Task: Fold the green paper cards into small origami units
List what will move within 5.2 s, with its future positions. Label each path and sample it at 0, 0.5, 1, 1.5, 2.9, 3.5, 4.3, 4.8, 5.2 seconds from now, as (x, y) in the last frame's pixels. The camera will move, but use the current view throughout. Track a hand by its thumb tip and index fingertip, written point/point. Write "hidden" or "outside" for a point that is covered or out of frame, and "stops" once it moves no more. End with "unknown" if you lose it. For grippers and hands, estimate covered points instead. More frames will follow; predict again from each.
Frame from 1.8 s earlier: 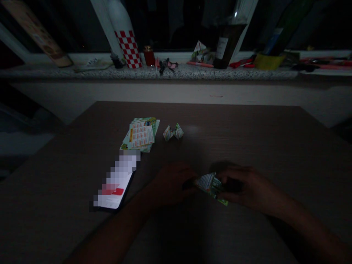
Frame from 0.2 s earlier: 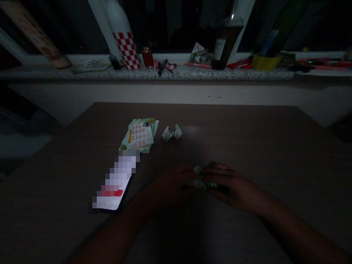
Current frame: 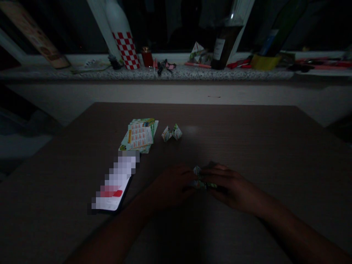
folded green printed paper card: (199, 179) (198, 175) (199, 176) (199, 177) (201, 177) (200, 176) (197, 175) (199, 175) (208, 169)
left hand: (195, 190)/(200, 183) (194, 185)/(199, 183) (194, 183)/(199, 181) (193, 178)/(197, 177) (192, 176)/(196, 176) (193, 177)/(198, 173) (182, 179)/(184, 176) (185, 179)/(186, 180) (195, 172)/(196, 171)
right hand: (210, 191)/(196, 183) (209, 185)/(194, 181) (206, 182)/(195, 172) (205, 179)/(193, 171) (210, 180)/(202, 175) (211, 181)/(202, 174) (216, 180)/(207, 169) (199, 179)/(198, 167) (206, 173)/(209, 160)

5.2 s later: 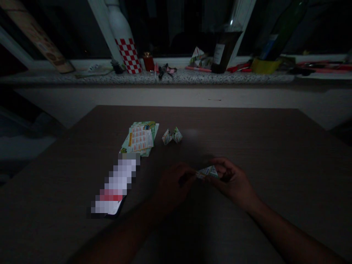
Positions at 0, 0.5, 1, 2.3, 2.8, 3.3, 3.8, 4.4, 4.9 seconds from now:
folded green printed paper card: (208, 173) (208, 172) (211, 172) (210, 176) (210, 175) (203, 170) (196, 173) (197, 175) (197, 176)
left hand: (195, 176)/(197, 175) (197, 175)/(195, 172) (196, 174)/(197, 176) (198, 184)/(194, 194) (199, 181)/(202, 192) (197, 175)/(201, 182) (199, 175)/(204, 187) (201, 177)/(205, 193) (202, 179)/(204, 193)
right hand: (206, 178)/(209, 164) (206, 177)/(209, 166) (207, 175)/(211, 167) (207, 181)/(209, 167) (207, 181)/(209, 167) (210, 175)/(213, 164) (213, 175)/(212, 173) (209, 175)/(209, 179) (210, 178)/(218, 193)

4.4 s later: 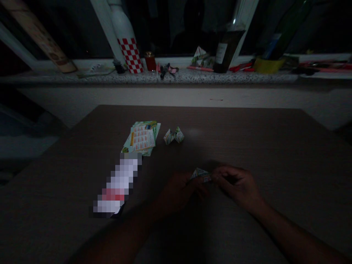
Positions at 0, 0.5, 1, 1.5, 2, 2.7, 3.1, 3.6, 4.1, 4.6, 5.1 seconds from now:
folded green printed paper card: (200, 175) (200, 176) (201, 180) (200, 181) (198, 175) (198, 169) (203, 160) (203, 160) (199, 165) (198, 167) (198, 169)
left hand: (204, 177)/(208, 193) (205, 179)/(207, 194) (206, 182)/(207, 203) (206, 182)/(203, 204) (201, 176)/(202, 195) (195, 167)/(202, 174) (188, 167)/(188, 161) (190, 167)/(190, 161) (192, 172)/(190, 166) (192, 171)/(189, 166) (190, 173)/(188, 170)
right hand: (212, 175)/(211, 179) (213, 178)/(221, 194) (214, 183)/(223, 200) (213, 183)/(224, 200) (215, 173)/(221, 194) (214, 178)/(208, 174) (218, 170)/(214, 165) (218, 171)/(214, 166) (215, 173)/(211, 170) (213, 175)/(208, 172) (211, 176)/(206, 175)

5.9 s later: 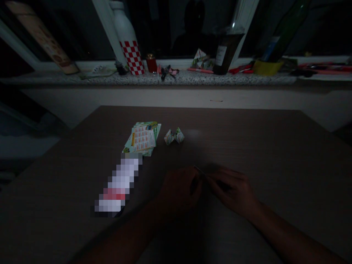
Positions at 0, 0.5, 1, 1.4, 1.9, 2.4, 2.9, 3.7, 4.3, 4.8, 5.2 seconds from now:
folded green printed paper card: (198, 170) (201, 173) (202, 176) (203, 181) (204, 182) (204, 184) (204, 194) (207, 180) (208, 189) stops
left hand: (201, 182)/(198, 183) (204, 192)/(203, 188) (195, 174)/(195, 171) (200, 175)/(201, 176) (201, 176)/(200, 178) (201, 179)/(200, 180) (204, 185)/(202, 188) (202, 181)/(202, 183) stops
right hand: (209, 180)/(205, 182) (210, 182)/(204, 184) (211, 180)/(205, 182) (211, 180)/(208, 179) (210, 177)/(209, 178) (212, 180)/(209, 181) (211, 188)/(206, 189) (212, 183)/(210, 181) (209, 184)/(204, 184) (211, 182)/(204, 181) (212, 181)/(210, 183)

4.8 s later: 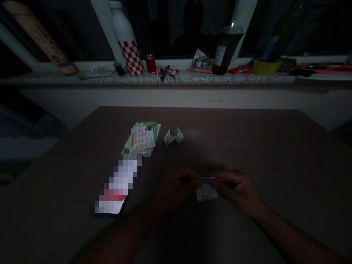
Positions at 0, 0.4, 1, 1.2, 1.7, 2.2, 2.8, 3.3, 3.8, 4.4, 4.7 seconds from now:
folded green printed paper card: (207, 190) (208, 191) (208, 189) (208, 190) (210, 192) hidden hidden (208, 190) (208, 191) (209, 180) (214, 190)
left hand: (203, 181)/(202, 184) (203, 182)/(203, 184) (201, 181)/(200, 181) (201, 182)/(201, 182) (205, 189)/(205, 186) (206, 194)/(206, 193) (209, 191)/(209, 194) (203, 185)/(202, 188) (205, 187)/(204, 188) (200, 179)/(200, 180) (206, 192)/(209, 193)
right hand: (211, 182)/(204, 181) (212, 181)/(210, 183) (215, 180)/(218, 185) (211, 182)/(214, 181) (215, 185)/(214, 188) (213, 192)/(213, 195) (214, 190)/(215, 193) (217, 189)/(218, 191) (209, 188)/(209, 189) (217, 181)/(217, 180) (213, 190)/(212, 191)

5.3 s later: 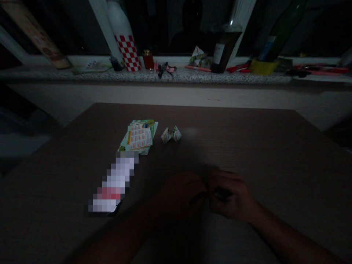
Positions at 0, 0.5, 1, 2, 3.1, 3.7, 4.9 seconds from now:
folded green printed paper card: (209, 189) (208, 191) (205, 185) (204, 180) (205, 193) (211, 177) (202, 183)
left hand: (204, 196)/(206, 199) (204, 192)/(204, 193) (198, 179)/(196, 183) (203, 179)/(202, 194) (197, 188)/(199, 188) (194, 181)/(193, 184) (204, 188)/(205, 184)
right hand: (210, 194)/(213, 198) (214, 190)/(216, 193) (217, 178)/(215, 179) (209, 174)/(209, 178) (206, 187)/(202, 189) (214, 168)/(213, 170) (210, 185)/(209, 187)

